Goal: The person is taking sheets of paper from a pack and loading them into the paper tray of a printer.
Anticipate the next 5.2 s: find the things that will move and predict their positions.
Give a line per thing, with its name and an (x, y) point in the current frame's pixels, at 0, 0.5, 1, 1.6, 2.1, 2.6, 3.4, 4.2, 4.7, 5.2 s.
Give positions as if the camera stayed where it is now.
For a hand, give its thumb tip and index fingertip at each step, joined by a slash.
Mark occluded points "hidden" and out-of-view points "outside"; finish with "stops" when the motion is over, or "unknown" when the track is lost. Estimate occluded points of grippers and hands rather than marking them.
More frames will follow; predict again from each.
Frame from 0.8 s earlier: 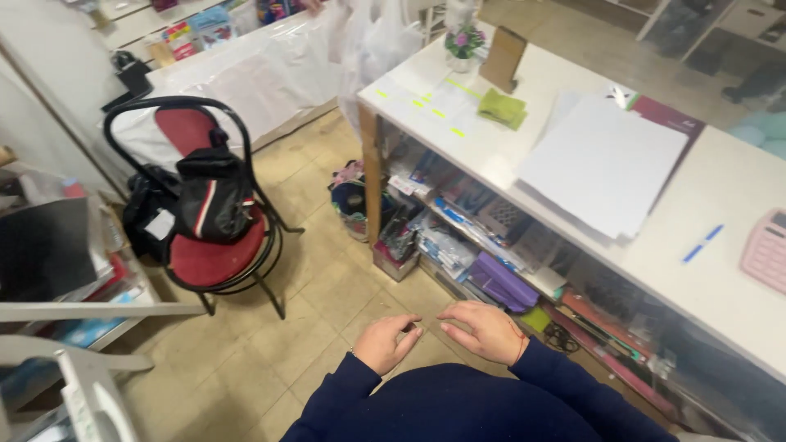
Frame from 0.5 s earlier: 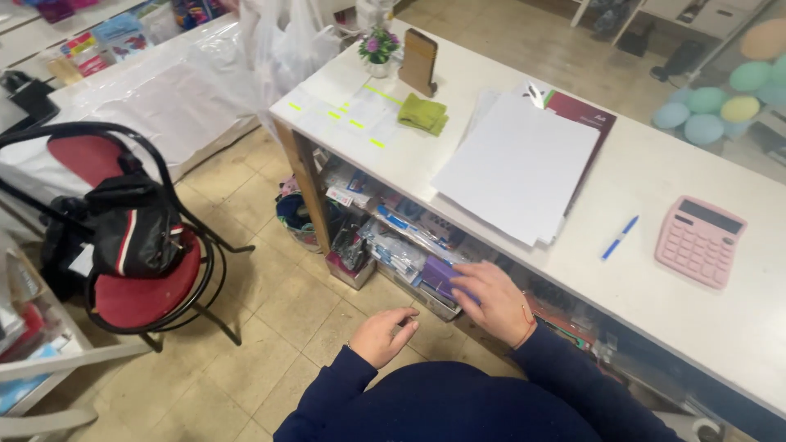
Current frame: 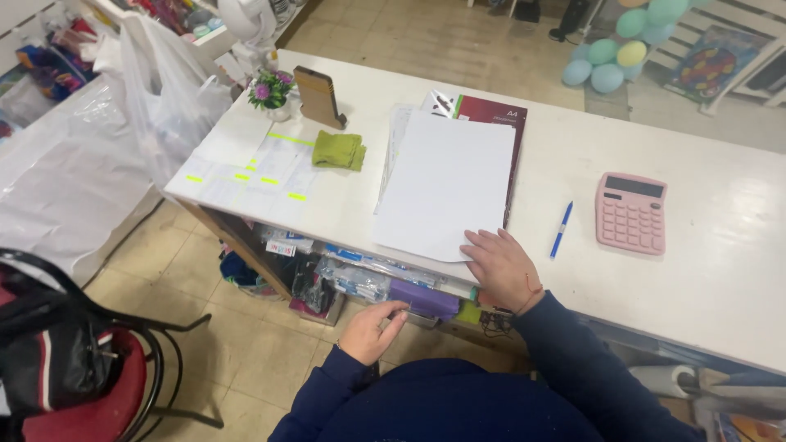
white paper sheet: (446, 188) (443, 193) (425, 219) (364, 263) outside outside outside outside outside outside
left hand: (403, 316)/(404, 305) (400, 272)/(406, 264) (412, 269)/(416, 270) (356, 346)/(351, 334) outside outside outside outside outside outside
right hand: (470, 264)/(463, 246) (455, 256)/(459, 248) (442, 296)/(437, 287) (414, 329)/(408, 307) outside/(227, 432) outside outside outside outside outside

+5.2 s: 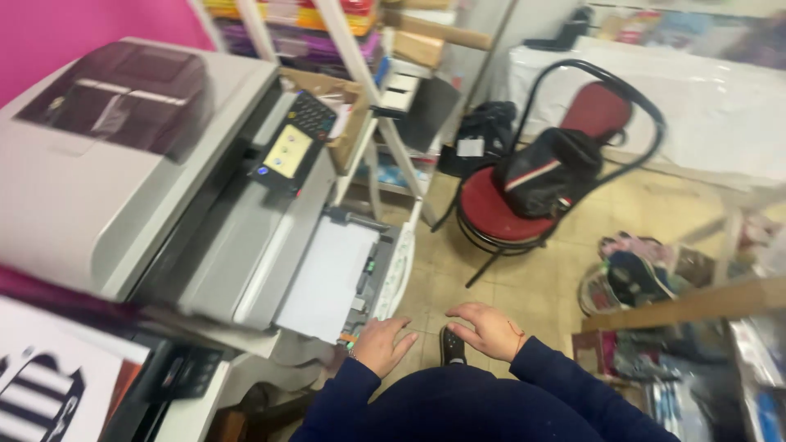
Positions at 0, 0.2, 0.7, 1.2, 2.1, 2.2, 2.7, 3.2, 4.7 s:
white paper sheet: outside outside outside outside outside outside outside outside (352, 292)
left hand: (414, 336)/(407, 321) (480, 362)/(478, 343) outside outside outside outside outside outside (345, 346)/(342, 345)
right hand: (451, 328)/(449, 314) (514, 369)/(513, 353) outside outside outside outside outside outside (400, 290)/(394, 290)

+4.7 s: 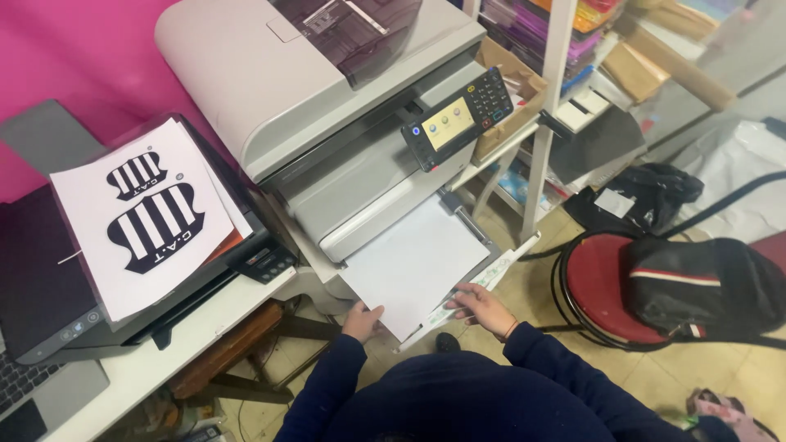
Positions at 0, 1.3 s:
white paper sheet: (415, 266) (405, 252)
left hand: (383, 306)/(380, 303) (400, 315)/(383, 298)
right hand: (459, 295)/(453, 291) (421, 268)/(426, 240)

